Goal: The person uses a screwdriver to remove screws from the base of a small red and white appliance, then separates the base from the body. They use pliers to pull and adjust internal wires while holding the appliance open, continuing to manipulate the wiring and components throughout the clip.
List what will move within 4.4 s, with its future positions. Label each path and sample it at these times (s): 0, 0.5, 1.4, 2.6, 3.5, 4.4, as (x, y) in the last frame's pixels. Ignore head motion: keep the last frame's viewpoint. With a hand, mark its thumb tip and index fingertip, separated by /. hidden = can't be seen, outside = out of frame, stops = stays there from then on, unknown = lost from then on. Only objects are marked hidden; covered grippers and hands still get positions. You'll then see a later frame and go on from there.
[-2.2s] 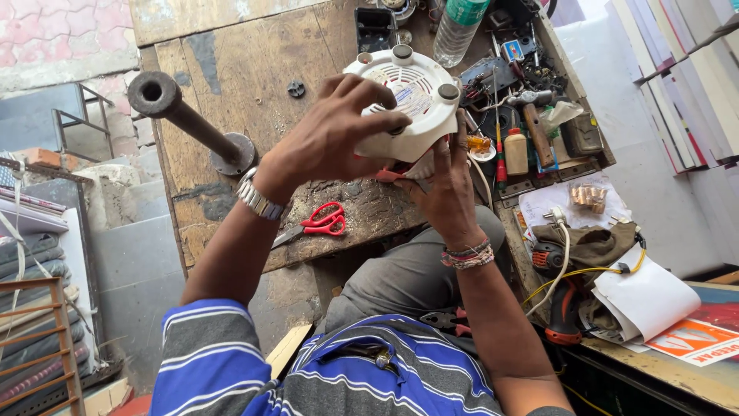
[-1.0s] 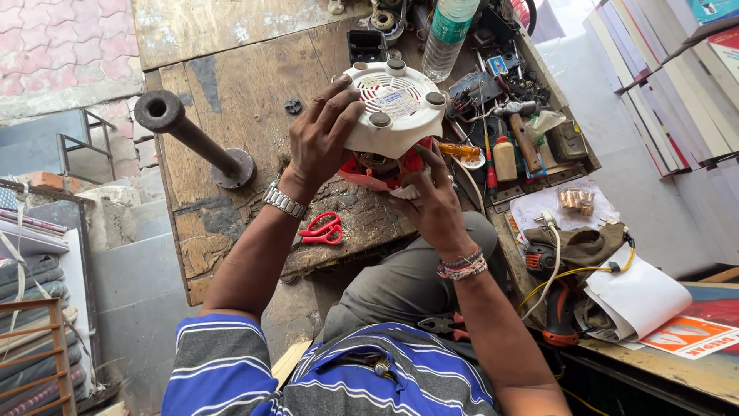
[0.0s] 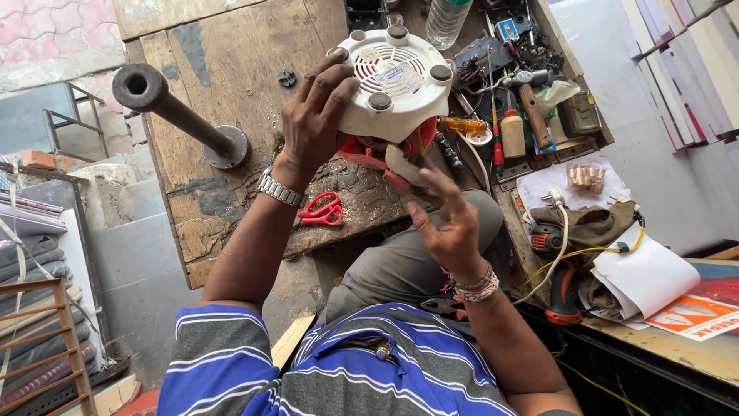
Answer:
white vented appliance base cover: (390, 79) (391, 75) (389, 66) (388, 58) (390, 61) (389, 64)
white switch panel with pink knob: (403, 170) (411, 168) (425, 132) (427, 133) (415, 143) (413, 144)
left hand: (366, 100)/(356, 82) (365, 94)/(357, 76) (358, 86)/(354, 66) (360, 78)/(352, 56) (365, 79)/(353, 58) (364, 87)/(354, 66)
right hand: (407, 206)/(425, 169) (424, 182)/(425, 163) (445, 143)/(446, 119) (421, 143)/(442, 121) (407, 155)/(425, 138) (408, 156)/(425, 140)

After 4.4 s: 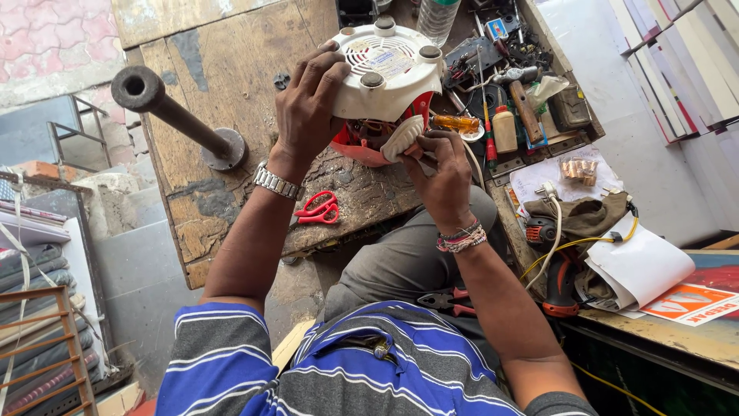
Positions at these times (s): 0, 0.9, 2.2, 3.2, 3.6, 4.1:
white vented appliance base cover: (381, 65) (381, 67) (385, 62) (387, 73) (395, 67) (400, 54)
red appliance body with motor: (376, 132) (376, 132) (385, 120) (379, 138) (384, 136) (398, 112)
white switch panel with pink knob: (404, 139) (406, 143) (439, 120) stops
left hand: (357, 87)/(347, 67) (353, 92)/(345, 72) (360, 84)/(352, 59) (324, 107)/(312, 75) (380, 109)/(363, 51) (379, 90)/(369, 44)
right hand: (403, 155)/(419, 138) (400, 161)/(419, 149) (368, 151)/(365, 144) (401, 150)/(408, 122) (391, 151)/(404, 123) (355, 138)/(367, 139)

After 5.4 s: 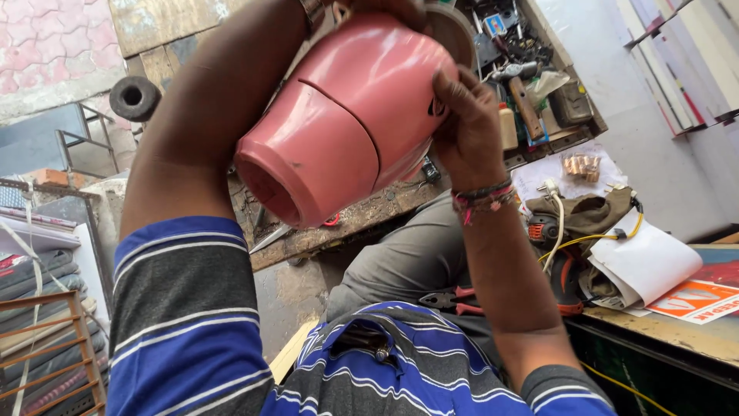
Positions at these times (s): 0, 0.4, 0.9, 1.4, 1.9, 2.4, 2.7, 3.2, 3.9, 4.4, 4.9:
white vented appliance base cover: (448, 35) (439, 36) (426, 39) (414, 41) (384, 101) (386, 91) (386, 84) (356, 105) (362, 92) (356, 97) (348, 107)
red appliance body with motor: (352, 121) (379, 83) (417, 73) (399, 104) (395, 151) (396, 151) (392, 147) (370, 145) stops
white switch panel with pink knob: (434, 121) (434, 121) (434, 121) (434, 121) (434, 121) (450, 133) (441, 145) (335, 175) stops
left hand: (435, 58)/(436, 44) (428, 67)/(434, 47) (412, 68)/(422, 41) (369, 48)/(371, 16) (360, 105)/(335, 76) (350, 87)/(335, 58) (360, 59)/(350, 28) (348, 60)/(351, 25) (307, 93)/(293, 72) (290, 88)/(297, 76) (309, 83)/(313, 58)
right hand: (447, 79)/(435, 69) (408, 71)/(416, 35) (429, 78)/(450, 43) (394, 152)/(406, 140) (380, 205)/(381, 189) (429, 178)/(454, 140) (424, 191)/(440, 157) (403, 172)/(433, 115) (409, 124)/(427, 85) (456, 133)/(462, 118) (444, 150)/(449, 134)

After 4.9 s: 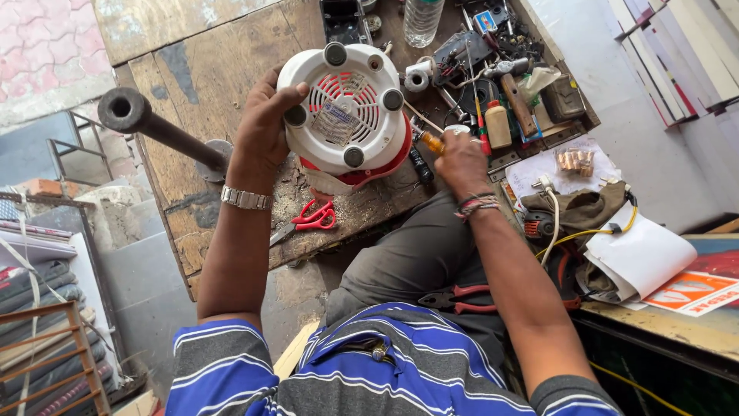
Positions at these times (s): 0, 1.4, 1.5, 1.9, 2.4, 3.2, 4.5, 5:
white vented appliance base cover: (341, 109) (349, 101) (350, 101) (350, 100) (357, 98) (357, 93) (360, 97) (356, 101)
orange-handled screwdriver: (432, 142) (453, 55) (460, 23) hidden hidden (407, 56) (513, 18) (498, 83)
left hand: (300, 86)/(304, 61) (309, 80)/(308, 53) (311, 79)/(310, 53) (312, 79)/(312, 52) (318, 77)/(318, 52) (318, 70)/(321, 52) (318, 61)/(317, 39) (317, 68)/(322, 46)

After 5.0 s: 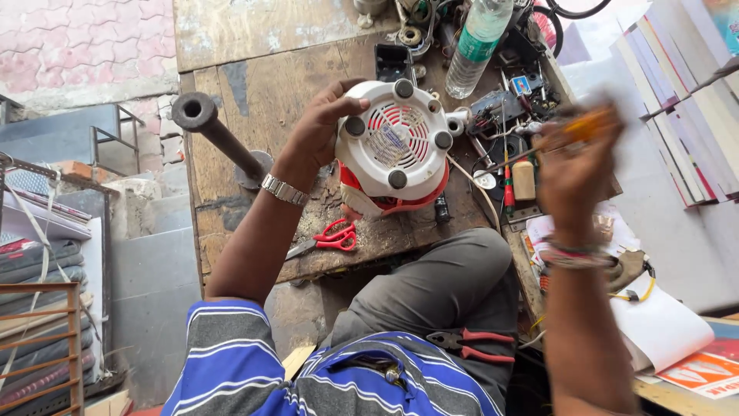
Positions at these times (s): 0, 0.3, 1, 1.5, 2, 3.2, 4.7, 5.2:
white vented appliance base cover: (393, 136) (396, 134) (448, 88) (345, 118) (328, 73) (334, 132) (339, 113) (384, 171)
orange-handled screwdriver: (554, 139) (500, 189) (475, 198) (459, 192) stops
left hand: (363, 102)/(369, 83) (356, 101)/(358, 74) (384, 84)/(380, 42) (282, 134)/(281, 99) (264, 95)/(273, 82) (332, 123)/(347, 117) (327, 143)/(323, 122) (406, 247)/(407, 185)
right hand: (557, 125)/(586, 100) (497, 189)/(517, 174) (485, 200)/(491, 193) (460, 206)/(468, 186) (465, 203)/(472, 193) (467, 200)/(474, 196) stops

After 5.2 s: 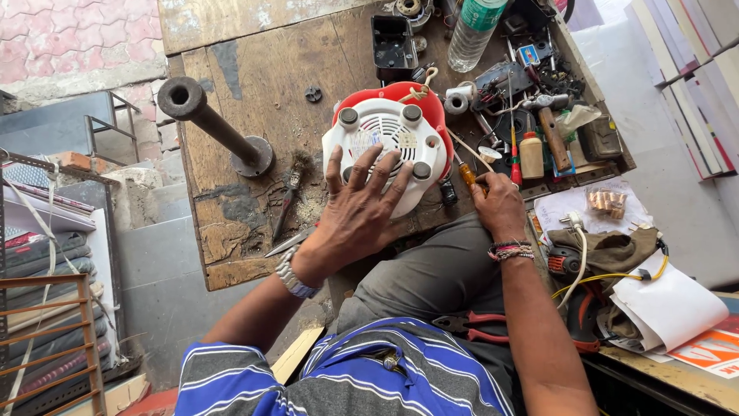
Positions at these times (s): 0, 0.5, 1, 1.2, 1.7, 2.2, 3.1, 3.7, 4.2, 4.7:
left hand: (410, 230)/(409, 167) (346, 116)/(345, 113) (386, 138)/(387, 125) (376, 147)/(377, 129) (335, 151)/(331, 145) (348, 156)/(346, 141) (388, 138)/(395, 130) (376, 140)/(389, 132) (353, 126)/(369, 126) (307, 72)/(313, 60)

